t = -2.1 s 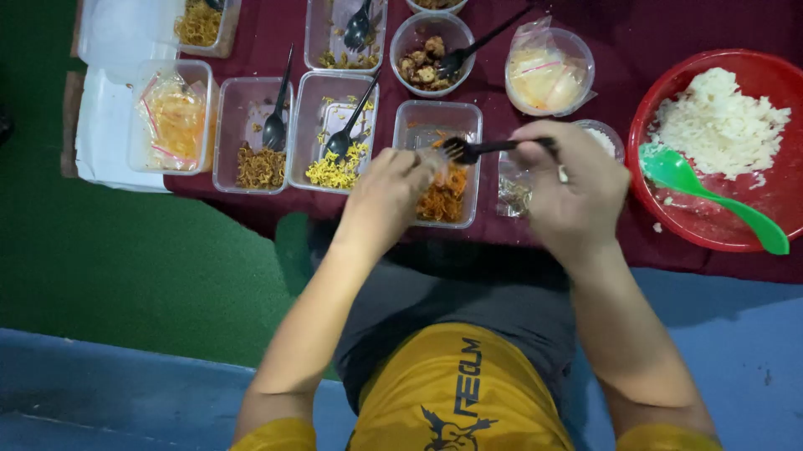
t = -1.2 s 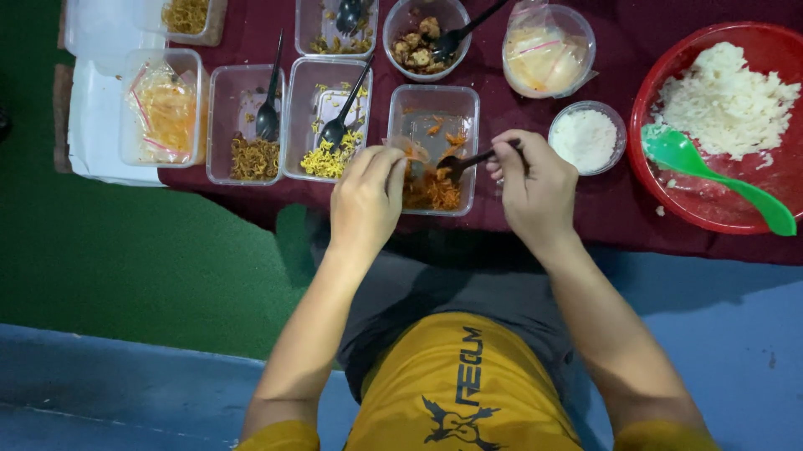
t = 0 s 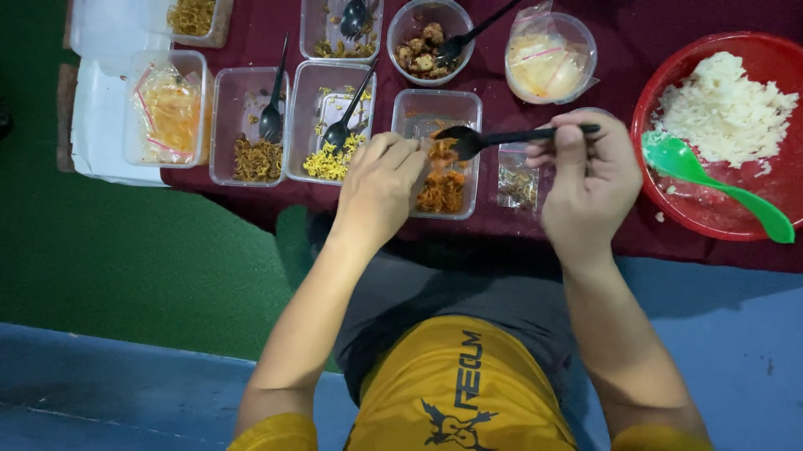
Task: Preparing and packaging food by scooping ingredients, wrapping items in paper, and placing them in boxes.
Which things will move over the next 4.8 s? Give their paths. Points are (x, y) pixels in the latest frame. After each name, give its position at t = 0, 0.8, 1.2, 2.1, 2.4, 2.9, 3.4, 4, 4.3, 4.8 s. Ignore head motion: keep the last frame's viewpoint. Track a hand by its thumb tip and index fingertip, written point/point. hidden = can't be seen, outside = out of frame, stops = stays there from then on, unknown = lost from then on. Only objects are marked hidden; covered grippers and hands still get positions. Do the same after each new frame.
black plastic spork: (504, 137) (490, 146) (487, 153) (470, 164) (468, 163) (471, 163) (488, 159) (516, 146) (512, 135) (465, 154)
small zip bag with orange shredded food: (429, 150) (424, 159) (423, 177) (404, 156) (405, 158) (405, 156) (403, 151) (418, 155) (431, 156) (434, 164)
left hand: (422, 164)/(422, 162) (422, 170)/(416, 169) (408, 186)/(410, 179) (396, 162)/(393, 164) (398, 162)/(392, 162) (396, 162)/(393, 162) (396, 154)/(392, 151) (415, 158)/(415, 159) (422, 163)/(427, 161) (434, 172)/(434, 163)
right hand: (573, 122)/(557, 124) (530, 149)/(522, 147) (507, 155)/(502, 149) (509, 148)/(496, 152) (505, 147)/(497, 148) (515, 149)/(504, 148) (544, 144)/(534, 144) (593, 132)/(581, 132) (590, 121)/(576, 122) (474, 150)/(467, 144)

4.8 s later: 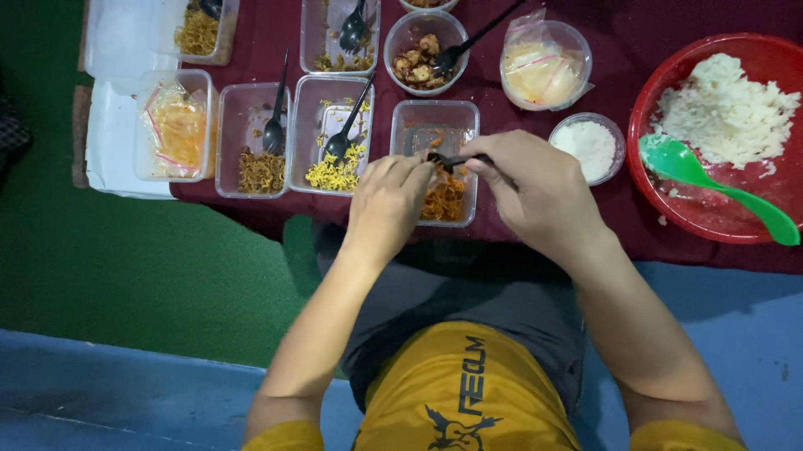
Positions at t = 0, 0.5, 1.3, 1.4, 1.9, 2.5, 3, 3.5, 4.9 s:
black plastic spork: (459, 160) (452, 164) (487, 161) (495, 159) (495, 150) (495, 150) (470, 167) (473, 163) (496, 162)
left hand: (433, 178)/(433, 169) (431, 176)/(434, 165) (421, 165)/(426, 160) (420, 167)/(425, 164) (422, 167)/(426, 167) (426, 173)/(425, 165) (424, 173)/(430, 165) (418, 173)/(422, 166) (419, 164)/(420, 166)
right hand: (467, 156)/(461, 151) (466, 166)/(459, 158) (535, 147)/(525, 150) (552, 143)/(538, 145) (558, 136)/(545, 139) (533, 153)/(527, 149) (490, 167)/(484, 164) (502, 166)/(494, 159) (540, 156)/(535, 160)

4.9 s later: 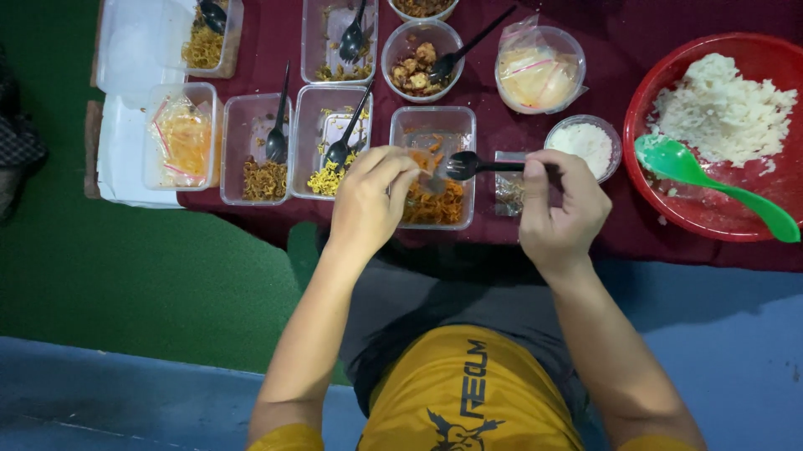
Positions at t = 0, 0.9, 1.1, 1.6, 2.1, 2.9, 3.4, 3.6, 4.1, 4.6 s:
black plastic spork: (492, 165) (449, 170) (455, 174) (478, 170) (514, 146) (508, 144) (463, 164) (460, 167) (492, 162) (488, 164)
small zip bag with orange shredded food: (428, 173) (403, 165) (401, 166) (393, 145) (422, 159) (423, 162) (422, 166) (421, 168) (424, 175) (419, 167)
left hand: (418, 169)/(418, 170) (397, 164)/(395, 168) (397, 165)/(394, 168) (383, 150)/(382, 152) (417, 165)/(417, 165) (419, 167)/(417, 165) (418, 170)/(416, 170) (414, 170)/(414, 170) (416, 175)/(416, 176) (399, 157)/(395, 158)
right hand: (534, 158)/(530, 162) (482, 165)/(474, 165) (494, 164)/(484, 163) (535, 160)/(525, 158) (589, 141)/(576, 138) (580, 142)/(567, 140) (501, 184)/(498, 178) (497, 192)/(494, 185) (531, 172)/(526, 167) (524, 162)/(520, 163)

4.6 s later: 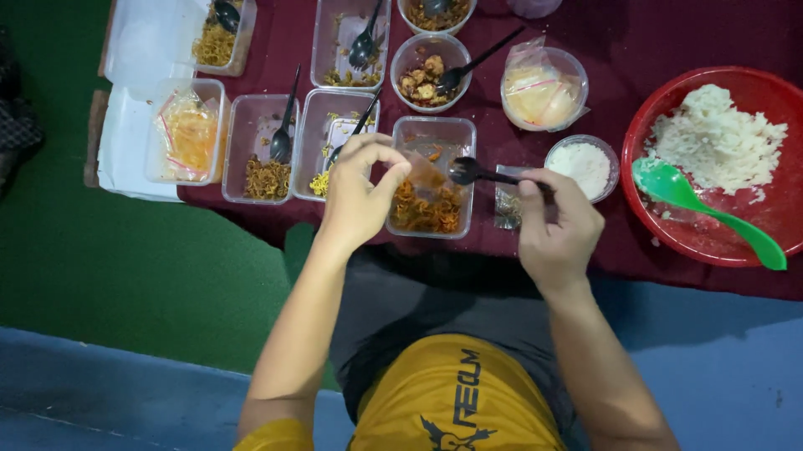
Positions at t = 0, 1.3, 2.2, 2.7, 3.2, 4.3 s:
black plastic spork: (492, 177) (457, 188) stops
small zip bag with orange shredded food: (424, 175) (445, 244) (445, 249) (444, 249) (447, 256) (457, 225)
left hand: (405, 164)/(401, 166) (443, 241)/(444, 234) (446, 243)/(442, 241) (445, 243)/(441, 242) (445, 240)/(443, 234) (450, 218)/(448, 214)
right hand: (527, 178)/(523, 178) (455, 238)/(451, 236) (454, 242)/(452, 240) (454, 243)/(453, 241) (462, 234)/(458, 233) (474, 210)/(474, 209)

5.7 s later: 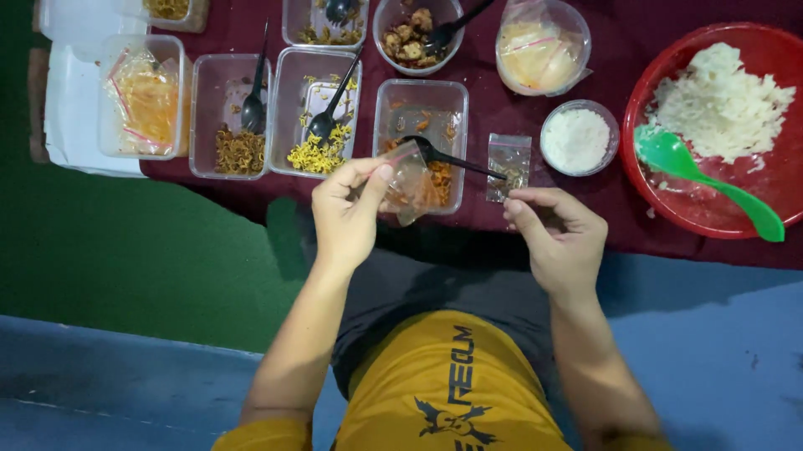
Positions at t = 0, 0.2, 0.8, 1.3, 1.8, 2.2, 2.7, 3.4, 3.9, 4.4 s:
black plastic spork: (448, 159) (448, 159) (448, 159) (448, 159) (448, 159) (448, 159) (437, 159) outside (257, 26) (258, 30)
small zip bag with orange shredded food: (405, 183) (405, 179) (435, 189) (450, 232) (467, 234) (510, 210) (512, 196) (474, 182) (454, 182) (445, 181)
small zip bag with brown dried food: (508, 168) (508, 168) (508, 168) (538, 211) (498, 228) (539, 208) (542, 189) (494, 165) (479, 168) (470, 170)
clear rectangular tub of orange shredded food: (420, 145) (420, 145) (420, 145) (420, 145) (420, 145) (420, 145) (419, 149) outside outside outside
left hand: (384, 170)/(388, 162) (387, 167)/(390, 159) (421, 178)/(423, 172) (441, 203)/(444, 200) (462, 211)/(458, 200) (438, 208)/(428, 193) (378, 178)/(378, 175) outside/(148, 13) (202, 17)/(207, 29) (347, 137)/(349, 133)
right hand: (511, 201)/(514, 195) (529, 202)/(533, 196) (478, 191)/(524, 157) (534, 226)/(531, 206) (472, 235)/(476, 227) (515, 213)/(521, 202) (523, 201)/(530, 188) (494, 186)/(496, 177) (470, 186)/(471, 179) (452, 187)/(458, 180)

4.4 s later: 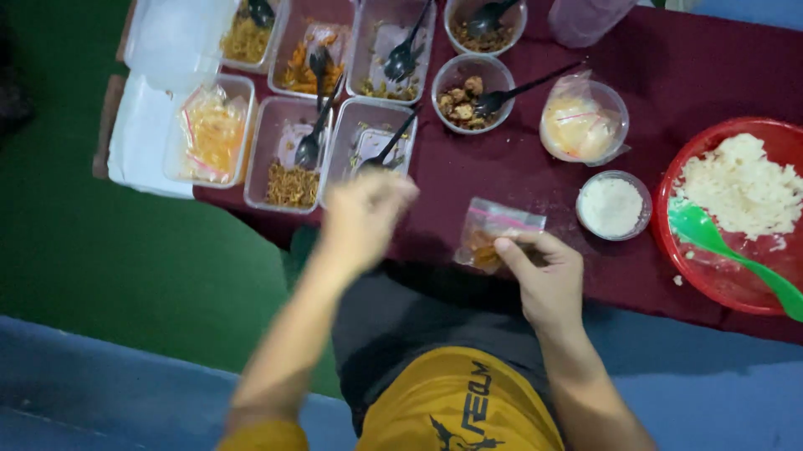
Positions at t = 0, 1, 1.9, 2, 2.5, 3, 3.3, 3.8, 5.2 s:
small zip bag with orange shredded food: (492, 236) (475, 251) (476, 248) (479, 238) (532, 186) (619, 162) (792, 233) outside outside
small zip bag with brown dried food: (517, 228) (461, 230) (463, 223) (468, 212) (522, 161) (615, 135) outside outside outside
small round cup of white rice: (612, 205) (610, 204) (600, 207) (598, 208) (594, 213) (665, 243) outside outside outside
left hand: (409, 190)/(411, 186) (483, 265)/(480, 256) (464, 248)/(475, 245) (469, 236)/(481, 234) (521, 181)/(531, 182) (620, 172)/(620, 167) (800, 271)/(781, 246) outside outside
right hand: (498, 242)/(504, 235) (567, 222)/(657, 209) (567, 218)/(652, 199) (566, 223)/(650, 200) (562, 228)/(648, 195) (630, 259)/(754, 230) outside outside outside

